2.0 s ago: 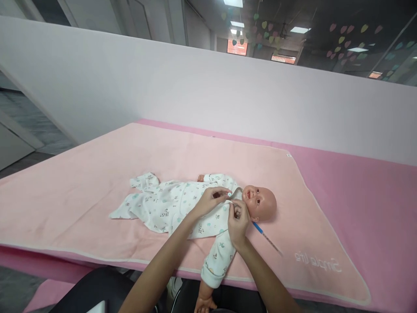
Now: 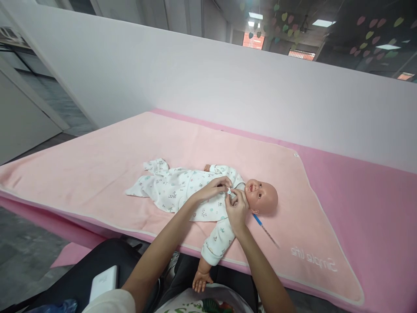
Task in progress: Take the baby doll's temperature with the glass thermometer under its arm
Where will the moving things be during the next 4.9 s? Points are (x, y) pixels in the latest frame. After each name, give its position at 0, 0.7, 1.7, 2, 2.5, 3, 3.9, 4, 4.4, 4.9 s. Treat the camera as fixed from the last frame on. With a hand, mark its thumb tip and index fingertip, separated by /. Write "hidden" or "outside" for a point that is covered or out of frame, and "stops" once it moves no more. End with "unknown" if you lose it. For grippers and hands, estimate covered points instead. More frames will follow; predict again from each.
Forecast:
left hand: (228, 190)/(230, 189) (226, 193)/(229, 183) (210, 189)/(216, 186) (214, 190)/(218, 189) (215, 193)/(218, 192) stops
right hand: (230, 194)/(229, 191) (232, 193)/(231, 191) (221, 193)/(220, 191) (223, 196)/(220, 192) (221, 197)/(219, 194) (222, 196)/(217, 197) (222, 193)/(217, 191) stops

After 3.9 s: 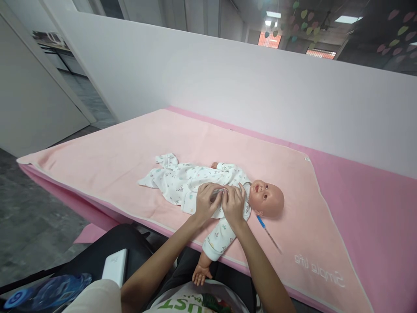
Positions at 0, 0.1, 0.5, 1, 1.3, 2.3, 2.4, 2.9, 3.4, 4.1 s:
left hand: (221, 192)/(223, 190) (221, 192)/(223, 190) (221, 191)/(223, 189) (220, 191)/(223, 189) (219, 192)/(221, 190) (217, 191)/(218, 193) (217, 191)/(218, 192) (213, 194)/(215, 189) (198, 191)/(202, 187) (203, 196)/(207, 188)
right hand: (227, 191)/(222, 189) (227, 191)/(222, 188) (226, 191)/(222, 189) (227, 192)/(222, 189) (227, 191)/(223, 189) (224, 193)/(223, 190) (223, 194)/(221, 189) (227, 191)/(224, 188) (208, 192)/(207, 192) (208, 195)/(205, 195)

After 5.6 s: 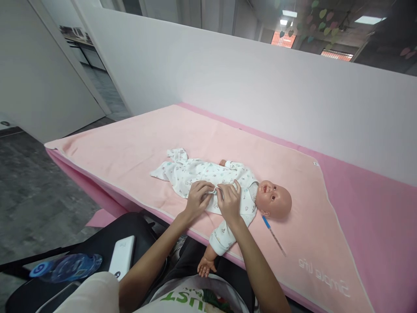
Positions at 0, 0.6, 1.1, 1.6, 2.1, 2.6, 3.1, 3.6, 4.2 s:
left hand: (211, 193)/(214, 193) (195, 183)/(194, 191) (214, 195)/(218, 196) (208, 188)/(208, 183) (215, 197)/(220, 194) (216, 198)/(221, 196) (212, 194)/(219, 188) (212, 193)/(216, 189) (213, 193)/(215, 185)
right hand: (218, 189)/(216, 188) (221, 188)/(219, 187) (224, 187)/(222, 186) (225, 197)/(226, 186) (283, 238)/(284, 233) (282, 247)/(280, 244) (284, 244)/(281, 237) (284, 243)/(283, 239) (287, 250)/(285, 246)

